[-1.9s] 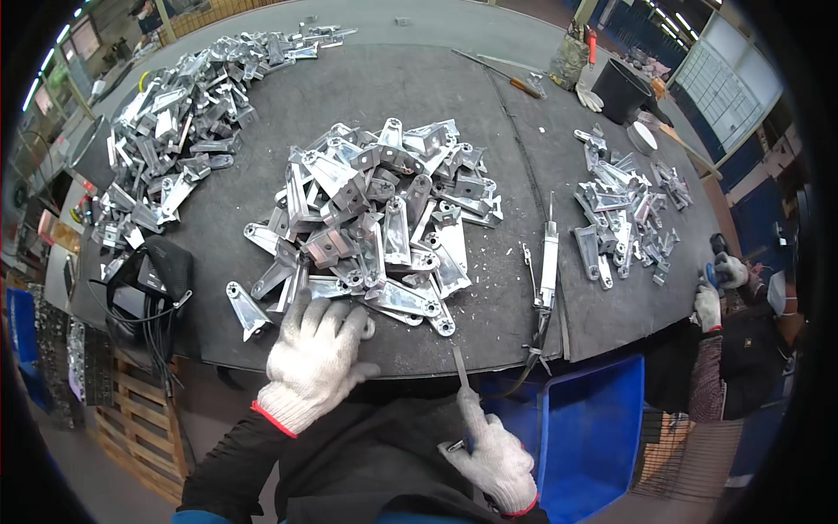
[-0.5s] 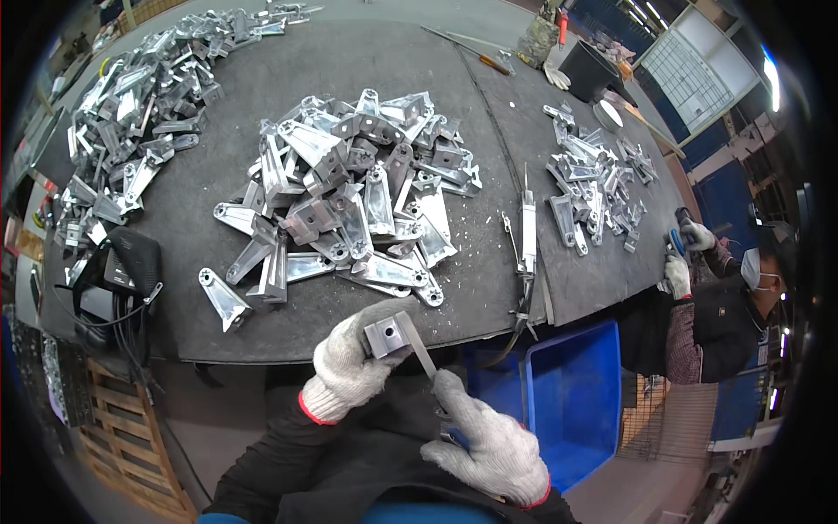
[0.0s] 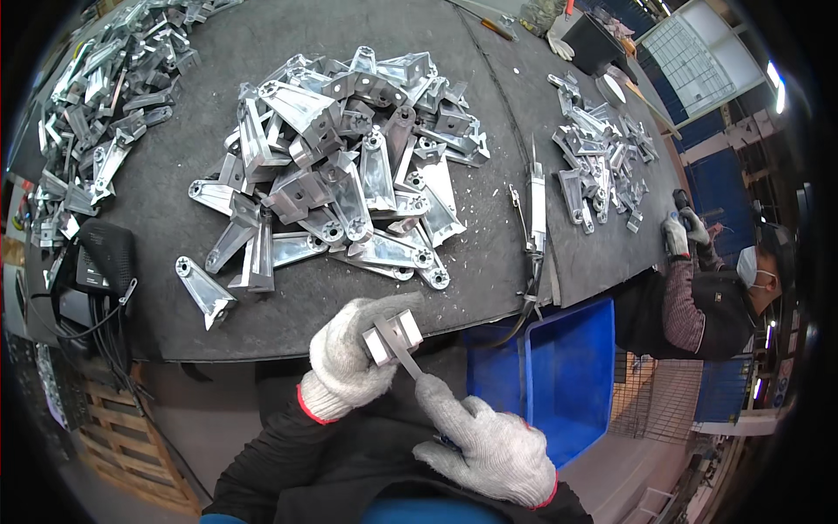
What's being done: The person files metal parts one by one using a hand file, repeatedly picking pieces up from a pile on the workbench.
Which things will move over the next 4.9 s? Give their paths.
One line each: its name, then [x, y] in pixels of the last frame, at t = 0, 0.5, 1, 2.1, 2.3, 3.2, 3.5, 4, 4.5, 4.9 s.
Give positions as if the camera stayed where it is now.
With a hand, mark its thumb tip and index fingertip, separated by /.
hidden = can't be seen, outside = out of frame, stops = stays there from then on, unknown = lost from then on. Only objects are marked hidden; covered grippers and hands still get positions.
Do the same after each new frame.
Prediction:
flat hand file with blue handle: [412, 368] [404, 377] [406, 374] [449, 340] [444, 354] [449, 347] [459, 337] [410, 384] [406, 386] [410, 380]
cast aluminum bracket: [393, 337] [389, 341] [385, 340] [397, 328] [395, 330] [409, 328] [385, 328] [378, 329] [377, 330] [371, 329]
left hand: [397, 349]/[402, 305] [397, 350]/[396, 307] [397, 354]/[395, 305] [409, 342]/[407, 293] [413, 342]/[402, 296] [407, 340]/[398, 296] [405, 343]/[393, 293] [399, 347]/[384, 292] [398, 337]/[385, 292] [397, 340]/[384, 292]
right hand: [416, 456]/[427, 380] [424, 474]/[418, 380] [416, 472]/[426, 386] [449, 429]/[454, 368] [439, 442]/[451, 374] [459, 420]/[445, 372] [455, 428]/[461, 360] [420, 461]/[430, 400] [430, 475]/[424, 389] [431, 464]/[428, 392]

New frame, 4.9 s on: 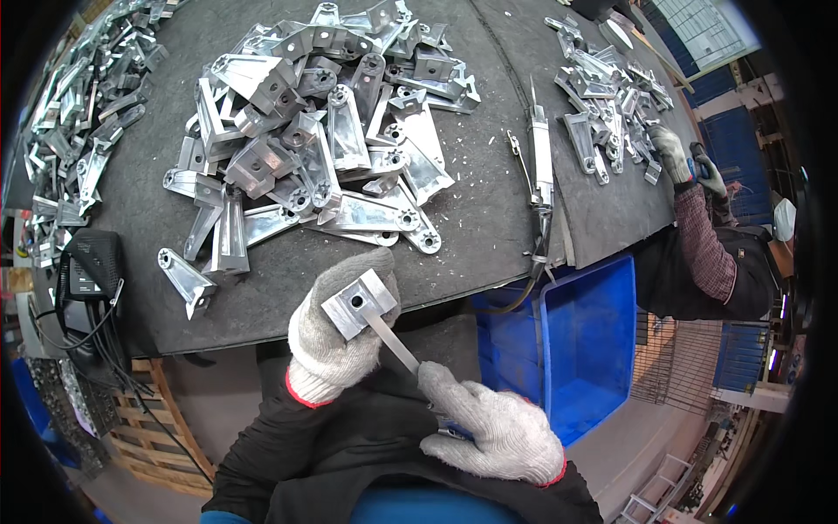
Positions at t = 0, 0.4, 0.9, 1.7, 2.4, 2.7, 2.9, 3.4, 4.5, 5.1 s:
flat hand file with blue handle: [406, 358] [415, 354] [447, 324] [487, 310] [490, 290] [489, 301] [486, 286] [412, 339] [404, 334] [393, 354]
cast aluminum bracket: [359, 304] [367, 303] [376, 291] [589, 106] hidden hidden hidden hidden hidden hidden
cast aluminum bracket: hidden hidden hidden hidden [248, 61] [296, 107] [323, 247] [375, 298] [375, 305] [376, 307]
left hand: [389, 314]/[370, 261] [393, 312]/[375, 261] [400, 307]/[380, 255] [611, 134]/[582, 118] [235, 122]/[265, 67] [294, 180]/[282, 120] [373, 272]/[341, 192] [408, 309]/[393, 256] [410, 316]/[394, 267] [414, 318]/[399, 269]
right hand: [430, 451]/[426, 372] [437, 445]/[429, 364] [465, 399]/[441, 360] [475, 389]/[498, 311] [478, 369]/[493, 302] [468, 387]/[497, 310] [456, 400]/[504, 298] [421, 440]/[440, 341] [416, 438]/[428, 347] [427, 457]/[413, 347]

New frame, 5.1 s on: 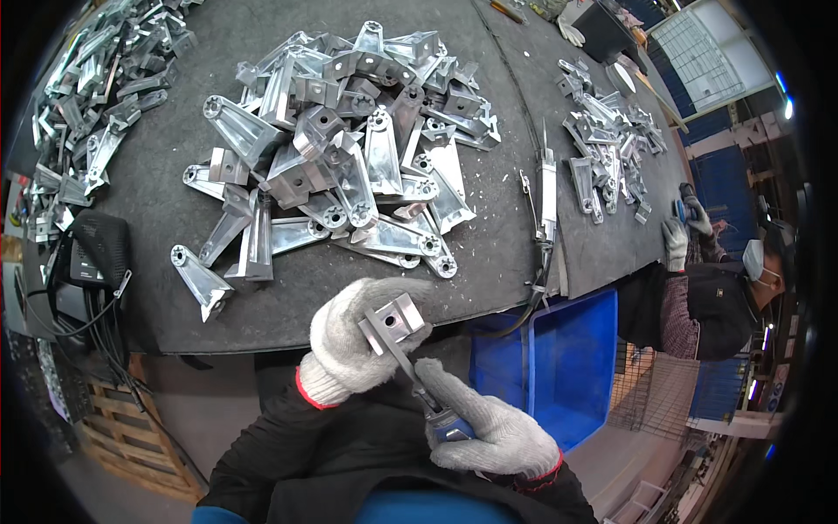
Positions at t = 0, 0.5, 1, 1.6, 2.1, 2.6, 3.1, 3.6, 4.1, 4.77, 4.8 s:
flat hand file with blue handle: [407, 367] [404, 373] [420, 344] [445, 338] [454, 321] [430, 365] [421, 365] [415, 362] [412, 373] [400, 381] [400, 384]
cast aluminum bracket: [392, 324] [388, 324] [394, 321] [410, 312] [413, 307] [386, 310] [376, 311] [377, 311] [372, 315] [365, 320] [365, 320]
left hand: [426, 335]/[415, 290] [421, 336]/[412, 290] [419, 334]/[412, 288] [428, 330]/[424, 281] [427, 328]/[415, 279] [423, 329]/[405, 280] stops
right hand: [435, 462]/[426, 361] [432, 471]/[422, 370] [426, 443]/[441, 363] [452, 421]/[451, 363] [461, 414]/[460, 352] [425, 454]/[442, 380] [423, 449]/[432, 384] [419, 449]/[425, 389] [430, 463]/[429, 382] [432, 469]/[415, 393] [433, 469]/[416, 394]

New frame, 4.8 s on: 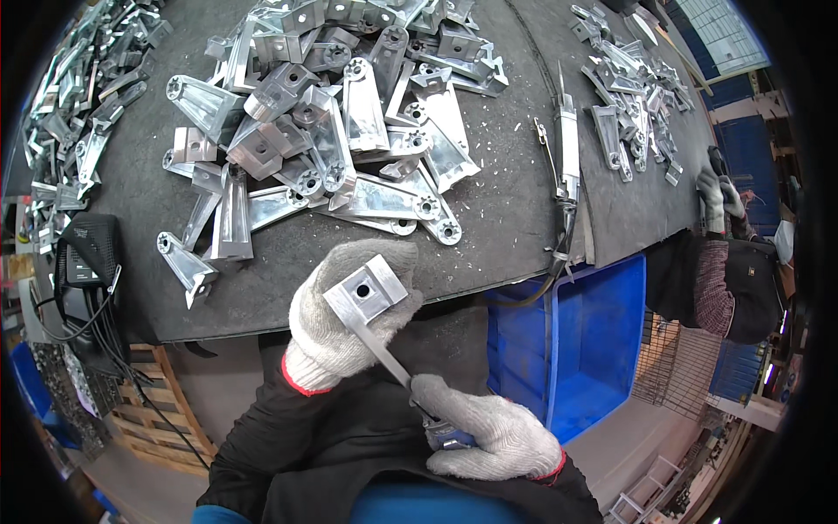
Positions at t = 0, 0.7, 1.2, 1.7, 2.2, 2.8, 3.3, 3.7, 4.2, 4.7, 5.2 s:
flat hand file with blue handle: [397, 369] [419, 354] [423, 350] [448, 336] [474, 301] [475, 299] [471, 253] [469, 249] [485, 310] [443, 332] [422, 346]
cast aluminum bracket: [364, 293] [371, 291] [376, 287] [395, 275] [399, 264] [521, 115] [587, 34] stops
cast aluminum bracket: hidden hidden hidden hidden hidden hidden outside [320, 225] [404, 321] [393, 303] [394, 314]
left hand: [419, 300]/[396, 251] [419, 303]/[396, 252] [421, 304]/[396, 251] [421, 303]/[395, 244] [430, 291]/[406, 236] [627, 154]/[594, 122] outside [404, 262]/[402, 255] [407, 325]/[414, 278] [422, 314]/[403, 263] [425, 319]/[419, 264]
right hand: [431, 465]/[414, 380] [429, 450]/[436, 384] [434, 445]/[437, 381] [456, 408]/[453, 370] [474, 390]/[472, 329] [451, 351]/[478, 269] [464, 355]/[482, 266] [448, 344]/[475, 265] [446, 419]/[498, 314] [434, 443]/[464, 350] [426, 445]/[441, 365]

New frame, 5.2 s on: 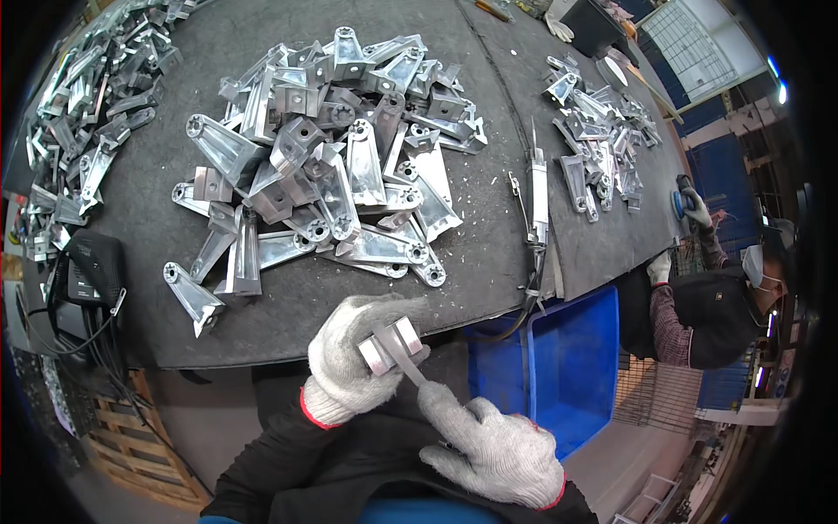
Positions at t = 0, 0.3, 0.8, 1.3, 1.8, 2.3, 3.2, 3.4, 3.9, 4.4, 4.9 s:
flat hand file with blue handle: [414, 373] [403, 385] [410, 378] [445, 356] [454, 355] [424, 385] [401, 402] [419, 387] [437, 368] [441, 370] [463, 279]
cast aluminum bracket: [389, 346] [389, 347] [387, 344] [400, 339] [404, 336] [383, 333] [375, 334] [375, 334] [379, 333] [388, 327] [435, 359]
left hand: [415, 350]/[411, 302] [415, 352]/[407, 306] [410, 349]/[402, 303] [422, 353]/[414, 302] [424, 349]/[417, 300] [415, 343]/[398, 297] [420, 339]/[396, 296] [419, 338]/[399, 295] [417, 343]/[395, 296] [422, 337]/[401, 294] [470, 362]/[472, 294]
right hand: [422, 460]/[431, 389] [437, 478]/[427, 384] [430, 474]/[438, 392] [443, 450]/[456, 375] [456, 433]/[451, 379] [424, 466]/[436, 404] [440, 481]/[422, 406] [436, 476]/[427, 405] [445, 450]/[437, 391] [454, 428]/[441, 397] [441, 374]/[467, 292]

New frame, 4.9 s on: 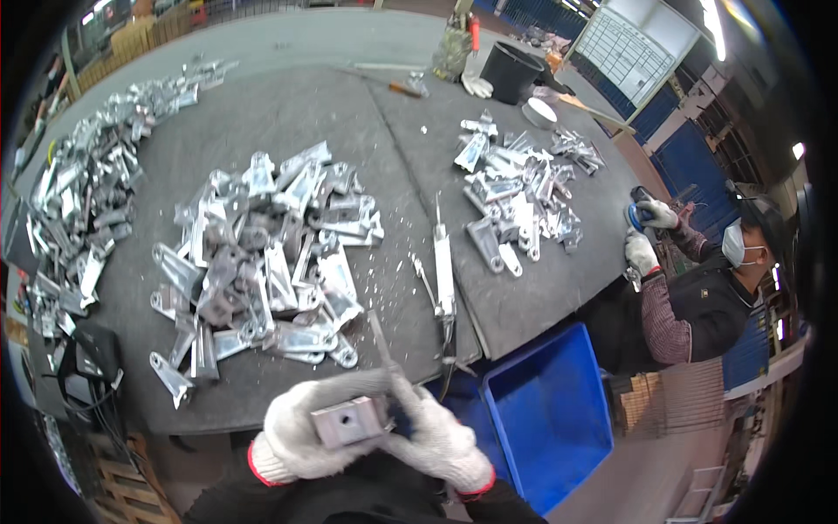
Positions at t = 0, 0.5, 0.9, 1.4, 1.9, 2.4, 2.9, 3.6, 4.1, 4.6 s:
flat hand file with blue handle: [388, 356] [397, 386] [372, 338] [383, 331] [374, 340] [381, 337] [395, 362] [332, 427] [322, 430] [334, 426]
cast aluminum bracket: [348, 422] [529, 174] hidden hidden hidden hidden hidden hidden hidden hidden
cast aluminum bracket: hidden hidden hidden hidden hidden [319, 369] [304, 408] [317, 402] stops
left hand: [381, 424]/[376, 370] [524, 198]/[504, 168] [266, 209]/[248, 191] [287, 182]/[284, 159] [276, 194]/[276, 179] [339, 405]/[336, 377] [326, 421]/[307, 381] [338, 410]/[316, 375] stops
right hand: [378, 437]/[393, 367] [378, 417]/[392, 343] [375, 413]/[389, 339] [375, 406]/[396, 331] [373, 414]/[390, 339] [370, 405]/[385, 339] [375, 449]/[403, 369] [345, 502]/[348, 439] [345, 513]/[339, 434] [344, 510]/[351, 442]

